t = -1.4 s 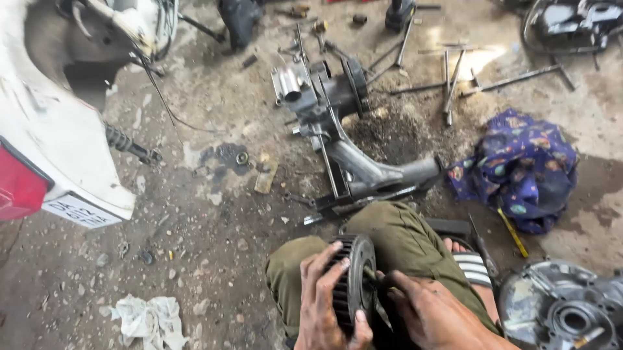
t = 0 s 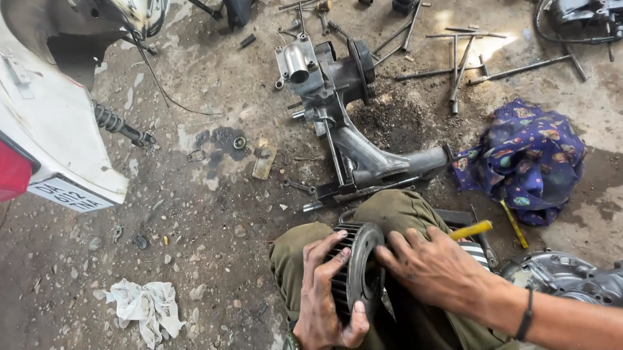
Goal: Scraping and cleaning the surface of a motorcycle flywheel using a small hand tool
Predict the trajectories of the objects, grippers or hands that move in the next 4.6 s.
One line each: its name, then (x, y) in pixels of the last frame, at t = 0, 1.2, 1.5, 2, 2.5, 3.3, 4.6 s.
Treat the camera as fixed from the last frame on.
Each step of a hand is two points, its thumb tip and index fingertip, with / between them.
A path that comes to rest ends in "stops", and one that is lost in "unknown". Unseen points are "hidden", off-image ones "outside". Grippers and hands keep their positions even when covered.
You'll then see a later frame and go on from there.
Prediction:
round finned metal flywheel: (357, 272) (363, 266) (360, 266) (362, 277) (374, 285) (364, 263) (357, 263)
small yellow-handled wire brush: (438, 241) (427, 283) (454, 279) (396, 321) (429, 301) (502, 258) (432, 271)
left hand: (361, 301)/(349, 254) (359, 299)/(344, 256) (357, 297)/(342, 251) (363, 302)/(340, 255) (383, 306)/(382, 279) (353, 277)/(338, 238) (349, 281)/(319, 234)
right hand: (399, 262)/(384, 248) (412, 283)/(443, 302) (443, 290)/(449, 274) (416, 319)/(377, 275) (402, 316)/(390, 311) (478, 248)/(452, 215) (438, 284)/(440, 268)

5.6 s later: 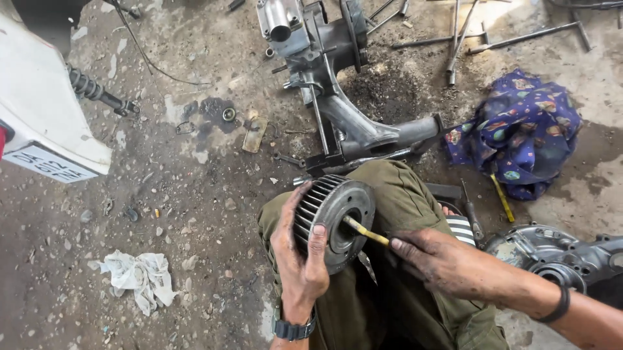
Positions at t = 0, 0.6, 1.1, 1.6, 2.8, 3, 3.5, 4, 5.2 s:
round finned metal flywheel: (334, 223) (343, 231) (345, 238) (341, 229) (354, 235) (357, 233) (357, 238) (358, 236) (352, 227)
small yellow-handled wire brush: (389, 243) (388, 265) (401, 268) (416, 234) (400, 280) (405, 265) (400, 292) (397, 267) (390, 252)
left hand: (320, 225)/(308, 185) (334, 241)/(312, 198) (333, 254)/(313, 208) (328, 248)/(310, 203) (358, 265)/(323, 220) (360, 268)/(325, 222) (362, 274)/(327, 228) (365, 268)/(329, 221) (350, 241)/(326, 197)
right hand: (394, 242)/(394, 255) (384, 258)/(383, 274) (406, 277)/(395, 249) (439, 253)/(416, 226) (393, 273)/(387, 291) (407, 275)/(399, 272) (391, 284)/(386, 305) (408, 285)/(389, 253) (424, 279)/(396, 229)

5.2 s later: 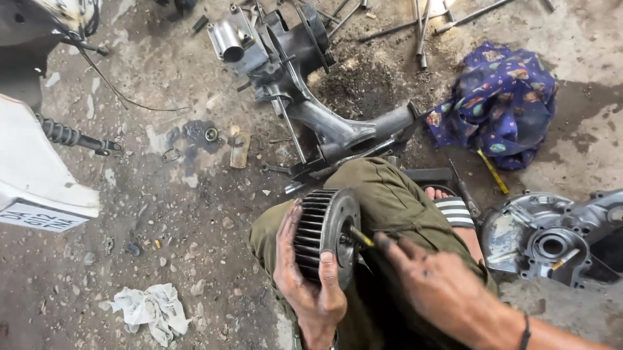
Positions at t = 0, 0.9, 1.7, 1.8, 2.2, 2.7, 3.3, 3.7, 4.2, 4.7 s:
small yellow-handled wire brush: (382, 250) (382, 233) (379, 240) (380, 242) (378, 255) (398, 219) (418, 202) (394, 229) (385, 268) (411, 201)
left hand: (326, 255)/(298, 213) (296, 248)/(290, 207) (295, 249)/(288, 207) (303, 250)/(291, 209) (329, 245)/(303, 205) (313, 247)/(291, 207) (315, 250)/(292, 211) (314, 249)/(292, 211) (330, 254)/(306, 218) (303, 231)/(290, 197)
right hand: (418, 272)/(383, 226) (390, 247)/(366, 220) (369, 243)/(366, 237) (368, 246)/(375, 252) (370, 258)/(375, 260) (387, 237)/(401, 239) (383, 219)/(392, 219) (401, 235)/(383, 213) (380, 261)/(377, 267) (403, 230)/(386, 210)

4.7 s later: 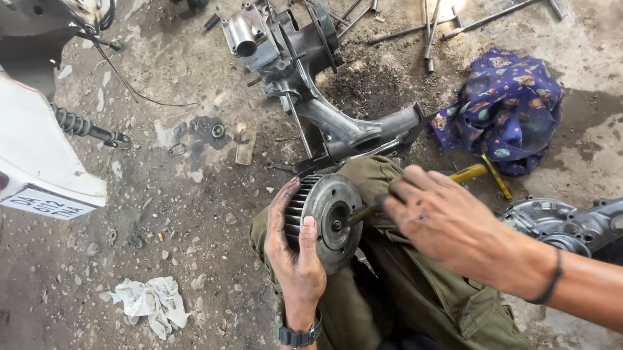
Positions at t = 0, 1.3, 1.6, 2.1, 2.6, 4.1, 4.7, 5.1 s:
round finned metal flywheel: (324, 223) (322, 220) (323, 225) (323, 223) (324, 225) (334, 227) stops
small yellow-handled wire brush: (414, 196) (368, 231) (386, 191) (400, 201) (383, 215) (385, 263) (394, 242) (390, 242)
left hand: (308, 217)/(296, 185) (309, 213)/(297, 182) (310, 219)/(302, 184) (311, 222)/(301, 187) (314, 227)/(302, 192) (316, 241)/(305, 204) (337, 258)/(321, 218) (333, 256)/(320, 218)
right hand: (405, 224)/(388, 205) (365, 227)/(385, 241) (359, 218)/(360, 216) (370, 229)/(384, 231) (360, 225)/(382, 231) (360, 248)/(379, 274) (380, 247)/(395, 254) (366, 245)/(389, 255)

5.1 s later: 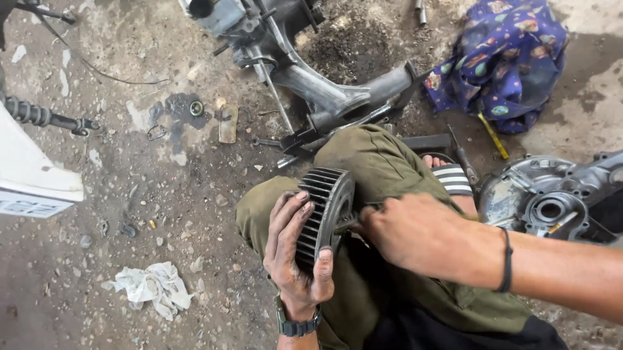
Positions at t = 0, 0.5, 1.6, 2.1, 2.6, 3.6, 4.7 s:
round finned metal flywheel: (324, 219) (321, 221) (316, 212) (309, 206) (312, 225) (335, 273) (334, 248)
small yellow-handled wire brush: (385, 224) (380, 253) (381, 252) (434, 200) (436, 221) (425, 253) (469, 232)
left hand: (321, 251)/(305, 208) (318, 250)/(303, 207) (294, 231)/(281, 189) (273, 200)/(271, 169) (264, 282)/(274, 241) (279, 290)/(278, 241) (309, 285)/(294, 211)
right hand: (358, 228)/(383, 236) (337, 227)/(375, 254) (343, 218)/(370, 241) (397, 205)/(414, 196) (432, 224)/(422, 206) (409, 258)/(404, 223) (432, 263)/(401, 232)

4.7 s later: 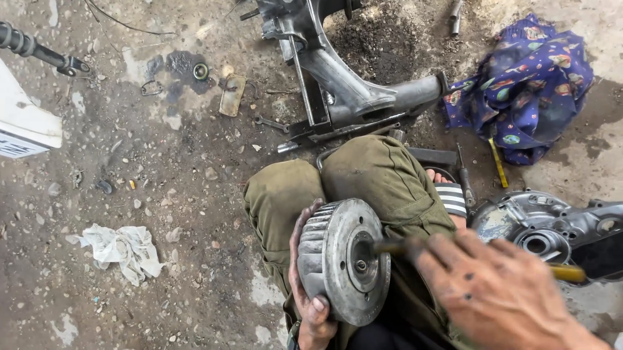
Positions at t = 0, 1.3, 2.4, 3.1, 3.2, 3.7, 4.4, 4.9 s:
small yellow-handled wire brush: (475, 260) (419, 198) (447, 242) (439, 252) (440, 254) (438, 234) (437, 245) (423, 234)
left hand: (315, 300)/(302, 210) (290, 279)/(304, 206) (300, 287)/(301, 221) (305, 261)/(308, 203) (308, 259)/(311, 204) (310, 258)/(312, 205) (306, 252)/(313, 201) (299, 246)/(312, 196)
right hand: (431, 284)/(404, 247) (389, 230)/(383, 227) (408, 248)/(423, 240) (415, 269)/(371, 243) (405, 270)/(372, 247) (398, 262)/(375, 250) (405, 253)/(376, 247) (393, 265)/(368, 250)

